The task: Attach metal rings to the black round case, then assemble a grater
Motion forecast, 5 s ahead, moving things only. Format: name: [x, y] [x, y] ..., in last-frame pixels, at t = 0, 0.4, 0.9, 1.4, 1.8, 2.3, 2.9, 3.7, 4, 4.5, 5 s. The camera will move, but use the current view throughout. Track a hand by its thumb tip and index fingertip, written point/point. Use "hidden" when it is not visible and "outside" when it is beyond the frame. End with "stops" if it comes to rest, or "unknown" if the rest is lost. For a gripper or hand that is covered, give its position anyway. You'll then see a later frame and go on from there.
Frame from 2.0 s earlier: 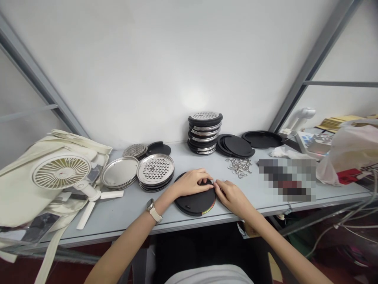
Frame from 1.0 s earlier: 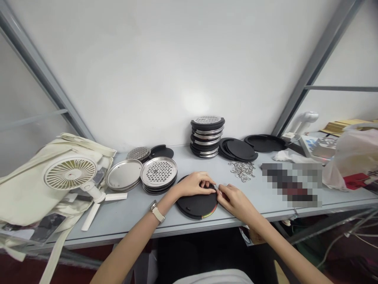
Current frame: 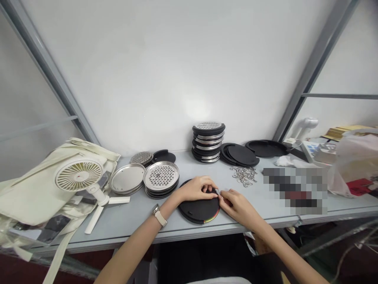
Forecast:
left hand: [217, 198]/[219, 191] [216, 195]/[216, 191] [214, 194]/[220, 184] [214, 193]/[223, 186] [214, 193]/[223, 187] [215, 193]/[222, 188] [214, 193]/[223, 185] [214, 193]/[219, 182] [214, 193]/[219, 184] [214, 192]/[220, 186] [214, 192]/[220, 188]
right hand: [219, 197]/[226, 207] [219, 197]/[223, 206] [220, 194]/[223, 204] [220, 193]/[223, 204] [220, 193]/[221, 202] [218, 194]/[219, 201] [219, 194]/[224, 203] [221, 192]/[222, 199] stops

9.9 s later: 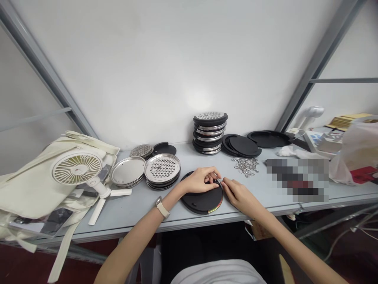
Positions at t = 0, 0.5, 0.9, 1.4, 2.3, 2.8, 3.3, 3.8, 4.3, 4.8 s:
left hand: [218, 187]/[220, 180] [218, 187]/[221, 182] [217, 186]/[221, 181] [217, 186]/[221, 180] [216, 179]/[220, 180] [214, 179]/[218, 180] [214, 179]/[218, 180] [218, 187]/[219, 181] stops

